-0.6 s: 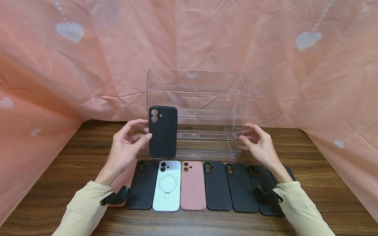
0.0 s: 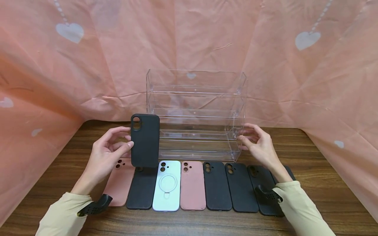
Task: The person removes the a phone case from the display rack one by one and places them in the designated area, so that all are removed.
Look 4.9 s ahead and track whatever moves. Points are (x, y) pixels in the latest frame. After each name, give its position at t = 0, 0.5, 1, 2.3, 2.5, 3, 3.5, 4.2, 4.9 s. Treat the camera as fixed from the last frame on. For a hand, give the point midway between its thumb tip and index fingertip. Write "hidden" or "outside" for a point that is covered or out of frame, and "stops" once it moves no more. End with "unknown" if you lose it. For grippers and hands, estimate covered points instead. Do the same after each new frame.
black phone case: (145, 140) (128, 146) (112, 151) (94, 175) (95, 179) (96, 182) stops
left hand: (134, 137) (118, 142) (103, 148) (88, 166) (90, 168) (90, 178) (104, 170) (97, 169) (103, 169)

